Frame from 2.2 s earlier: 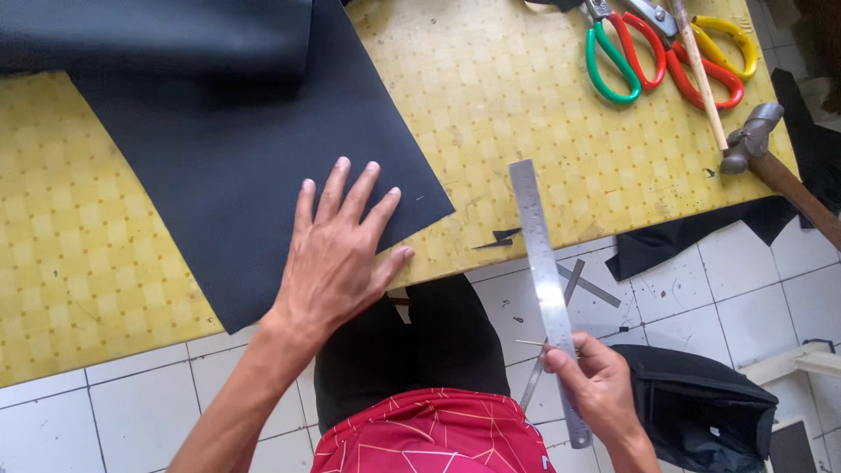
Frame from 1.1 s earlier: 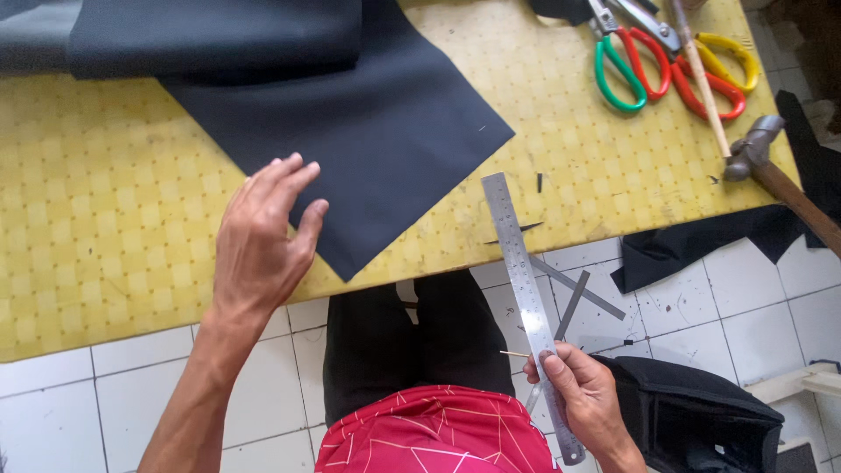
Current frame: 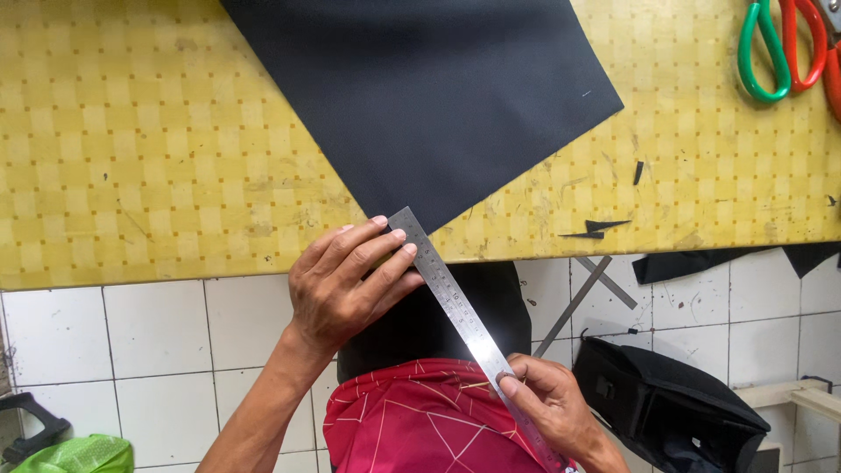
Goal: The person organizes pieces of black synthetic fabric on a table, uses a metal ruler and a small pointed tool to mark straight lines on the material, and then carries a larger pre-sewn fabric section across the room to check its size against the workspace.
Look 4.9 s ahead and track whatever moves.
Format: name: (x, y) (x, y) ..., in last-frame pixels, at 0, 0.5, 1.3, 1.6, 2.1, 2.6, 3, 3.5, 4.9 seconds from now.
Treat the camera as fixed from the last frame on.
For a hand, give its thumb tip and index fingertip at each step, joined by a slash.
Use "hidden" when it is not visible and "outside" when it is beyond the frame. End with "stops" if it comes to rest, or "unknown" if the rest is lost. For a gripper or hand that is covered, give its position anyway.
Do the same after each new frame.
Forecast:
long black fabric sheet: (401, 59) (401, 59) (401, 59) (401, 59) (401, 59) (401, 59) (401, 59) (401, 59) outside
small brass pointed marking tool: hidden (479, 389) (634, 341) (565, 268) (429, 204) (426, 213) (428, 209) (564, 266) hidden
left hand: (426, 274)/(414, 255) (427, 277)/(415, 261) (428, 282)/(416, 260) (426, 282)/(415, 261) (419, 280)/(410, 266) (421, 278)/(409, 265) (420, 280)/(411, 266) (421, 280)/(412, 261) outside
right hand: (504, 386)/(497, 400) (502, 391)/(503, 410) (637, 371)/(636, 339) (570, 294)/(563, 291) (427, 208)/(426, 202) (418, 215)/(411, 215) (421, 209)/(415, 207) (574, 273)/(559, 265) unknown

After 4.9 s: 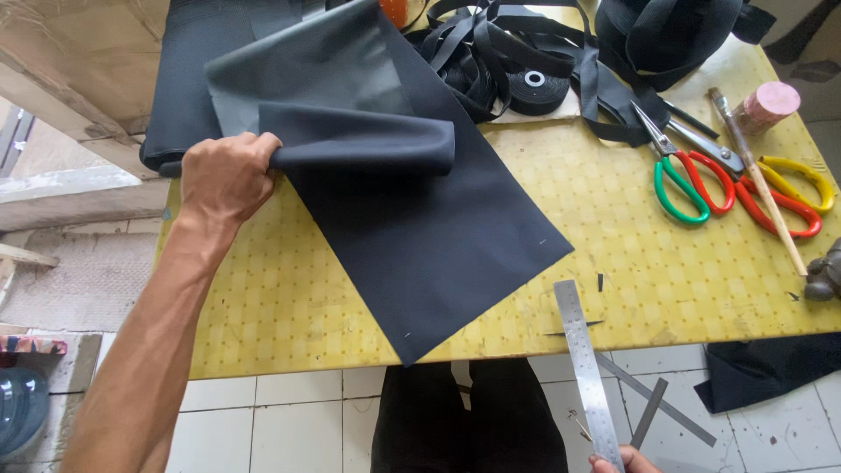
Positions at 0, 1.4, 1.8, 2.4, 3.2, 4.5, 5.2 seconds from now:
long black fabric sheet: (374, 171) (359, 178) (297, 210) (284, 253) (349, 232) stops
metal ruler: hidden hidden (562, 383) (595, 391) (513, 247) (511, 237) (511, 239)
small brass pointed marking tool: hidden hidden (560, 420) (581, 412) (555, 252) (542, 345) (543, 345)
left hand: (254, 166)/(263, 163) (256, 152)/(216, 138) (160, 198)/(138, 191) (130, 274)/(108, 306) (459, 234)/(463, 203) (516, 246)/(514, 201) (515, 247)/(513, 204)

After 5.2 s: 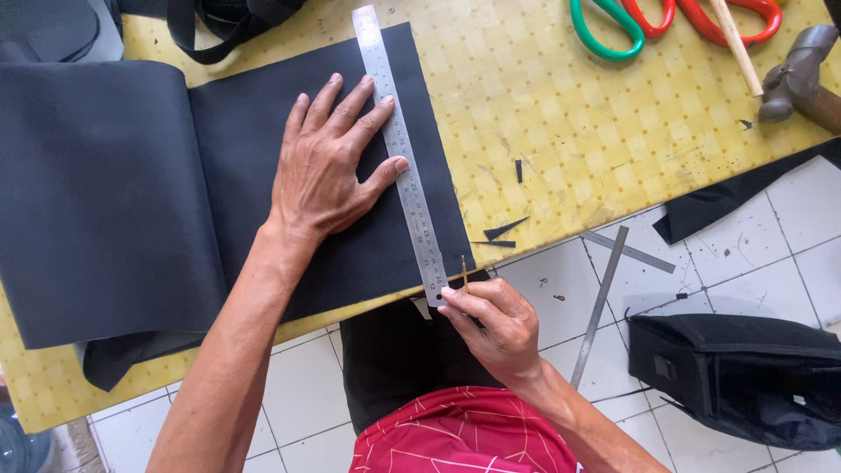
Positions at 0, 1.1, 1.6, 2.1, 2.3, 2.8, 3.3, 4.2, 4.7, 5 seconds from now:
metal ruler: (401, 158) (401, 162) (401, 162) (401, 162) (401, 162) (401, 162) (401, 162) (395, 180) (418, 283) (521, 208)
small brass pointed marking tool: (465, 275) (506, 280) (470, 57) (386, 29) (382, 30) (381, 30) (386, 48) (476, 331) (482, 357) (574, 319)
left hand: (406, 168)/(391, 108) (409, 182)/(389, 110) (411, 183)/(389, 111) (409, 183)/(389, 112) (410, 184)/(389, 112) (410, 185)/(389, 113) (411, 183)/(390, 112) (408, 206)/(383, 132) (429, 301)/(392, 239) (411, 286)/(374, 237)
right hand: (443, 310)/(447, 299) (478, 305)/(487, 284) (484, 78)/(472, 60) (392, 25)/(386, 27) (390, 27)/(384, 29) (387, 30)/(381, 30) (385, 48)/(382, 51) (490, 344)/(475, 339) (461, 364)/(454, 359) (543, 331)/(539, 308)

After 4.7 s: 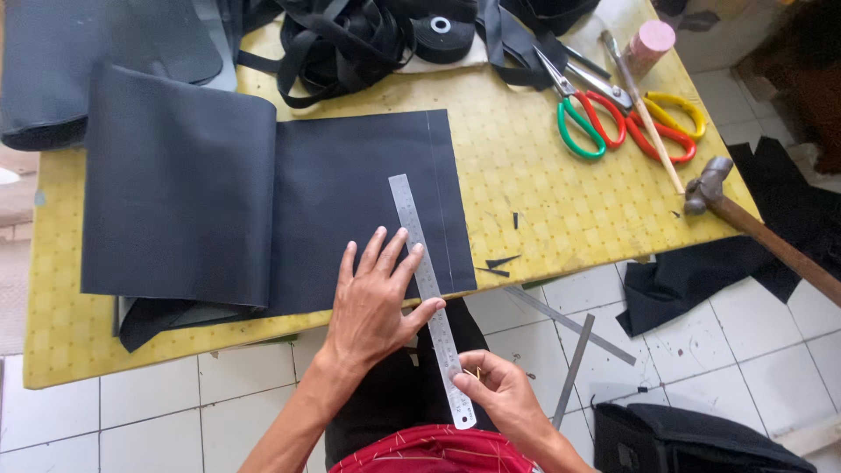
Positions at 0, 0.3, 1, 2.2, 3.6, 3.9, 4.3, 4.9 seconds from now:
long black fabric sheet: (269, 210) (269, 210) (277, 217) (249, 247) (267, 247) stops
metal ruler: (431, 298) (518, 253) (477, 187) (355, 141) (368, 173) (368, 176) (361, 169) (368, 168)
small brass pointed marking tool: (476, 374) (555, 347) hidden hidden (476, 155) (479, 157) (475, 151) (479, 149)
left hand: (441, 310)/(420, 253) (430, 292)/(408, 248) (295, 261)/(244, 222) (80, 282)/(8, 250) (299, 181)/(259, 151) (230, 166)/(215, 148) (250, 175)/(238, 163) (270, 191)/(256, 162)
right hand: (457, 377)/(449, 375) (530, 355)/(526, 338) (561, 241)/(553, 231) (438, 164)/(435, 160) (471, 195)/(476, 164) (475, 196)/(481, 166) (466, 191)/(475, 159) (471, 187)/(479, 160)

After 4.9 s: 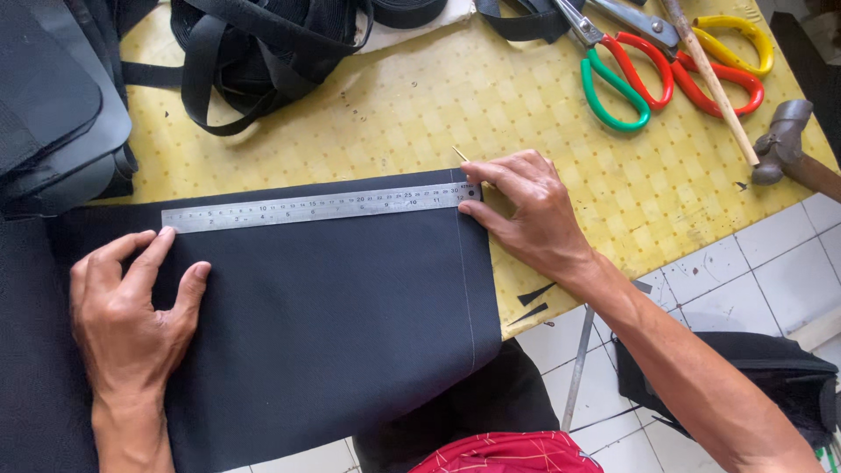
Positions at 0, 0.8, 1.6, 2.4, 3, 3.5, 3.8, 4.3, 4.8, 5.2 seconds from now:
left hand: (200, 268)/(167, 236) (213, 272)/(174, 233) (217, 271)/(175, 232) stops

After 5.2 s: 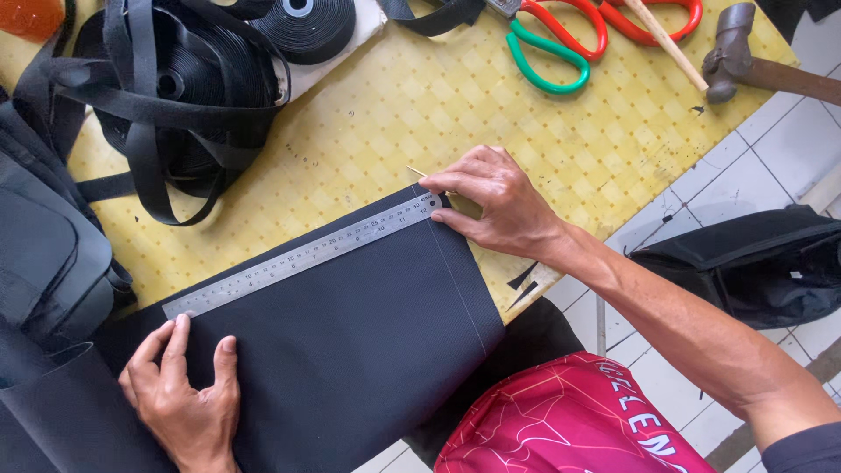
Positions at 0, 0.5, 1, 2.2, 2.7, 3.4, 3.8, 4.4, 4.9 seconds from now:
right hand: (429, 220)/(426, 191) (430, 219)/(425, 191) (428, 220)/(426, 192) (428, 220)/(425, 190) (436, 216)/(425, 189) (441, 212)/(428, 179) stops

